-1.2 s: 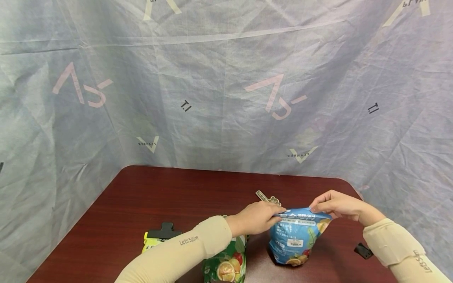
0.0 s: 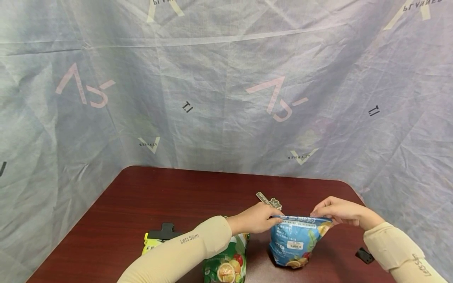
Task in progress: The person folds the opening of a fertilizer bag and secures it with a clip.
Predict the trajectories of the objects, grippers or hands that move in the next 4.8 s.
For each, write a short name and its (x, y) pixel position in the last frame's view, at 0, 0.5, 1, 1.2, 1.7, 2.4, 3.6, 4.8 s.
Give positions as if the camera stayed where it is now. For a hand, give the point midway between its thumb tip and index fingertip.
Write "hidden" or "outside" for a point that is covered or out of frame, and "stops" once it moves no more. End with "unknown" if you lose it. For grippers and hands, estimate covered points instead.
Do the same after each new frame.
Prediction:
right hand: (316, 219) (316, 206) (319, 197) (317, 204) (309, 219) (309, 221) (313, 220) (313, 219)

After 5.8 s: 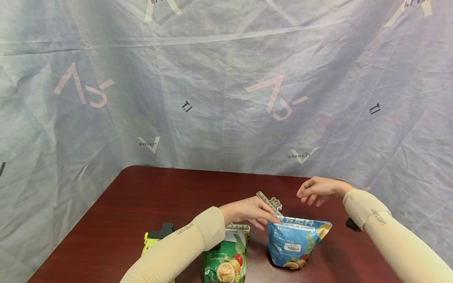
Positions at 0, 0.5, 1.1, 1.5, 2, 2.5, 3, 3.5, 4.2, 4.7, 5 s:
right hand: (300, 196) (287, 194) (276, 198) (272, 201) (272, 204) (271, 208) (273, 208) (274, 209) (273, 205) (271, 200) (273, 196)

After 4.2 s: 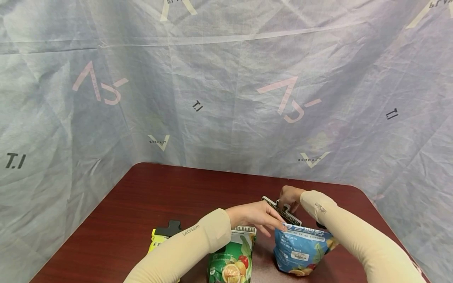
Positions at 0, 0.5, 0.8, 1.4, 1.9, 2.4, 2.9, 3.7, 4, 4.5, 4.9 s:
white piano-key clip: (282, 211) (280, 207) (282, 203) (294, 195) (299, 192) (303, 191) (305, 194) (310, 197) (310, 204) (311, 217) (310, 223)
right hand: (281, 208) (279, 203) (281, 199) (294, 191) (298, 187) (301, 187) (304, 189) (308, 191) (307, 199) (307, 211) (306, 217)

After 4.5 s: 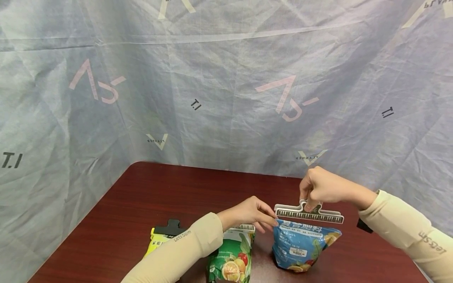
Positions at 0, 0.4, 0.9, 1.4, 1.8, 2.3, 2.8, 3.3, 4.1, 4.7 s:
white piano-key clip: (309, 214) (309, 220) (309, 224) stops
right hand: (305, 209) (304, 214) (305, 219) (306, 220) (306, 221) (307, 220) (306, 221) (305, 222) (305, 222) (313, 213)

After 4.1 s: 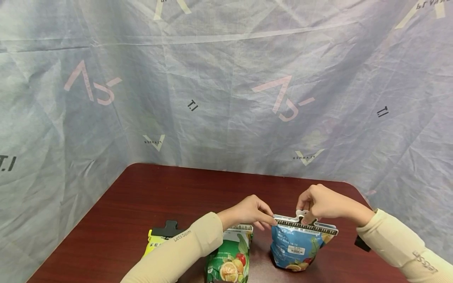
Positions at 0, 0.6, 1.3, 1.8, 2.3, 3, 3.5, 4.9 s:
right hand: (301, 221) (310, 213) (325, 219) (324, 223) (321, 226) (319, 227) (319, 226) (315, 225)

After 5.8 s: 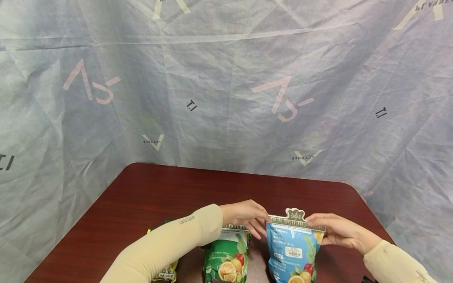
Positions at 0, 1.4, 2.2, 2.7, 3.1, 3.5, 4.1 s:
blue fertilizer bag: (294, 252) (288, 253) (286, 252) stops
white piano-key clip: (294, 222) (286, 221) (284, 222) (282, 224) stops
left hand: (273, 223) (267, 224) (264, 224) stops

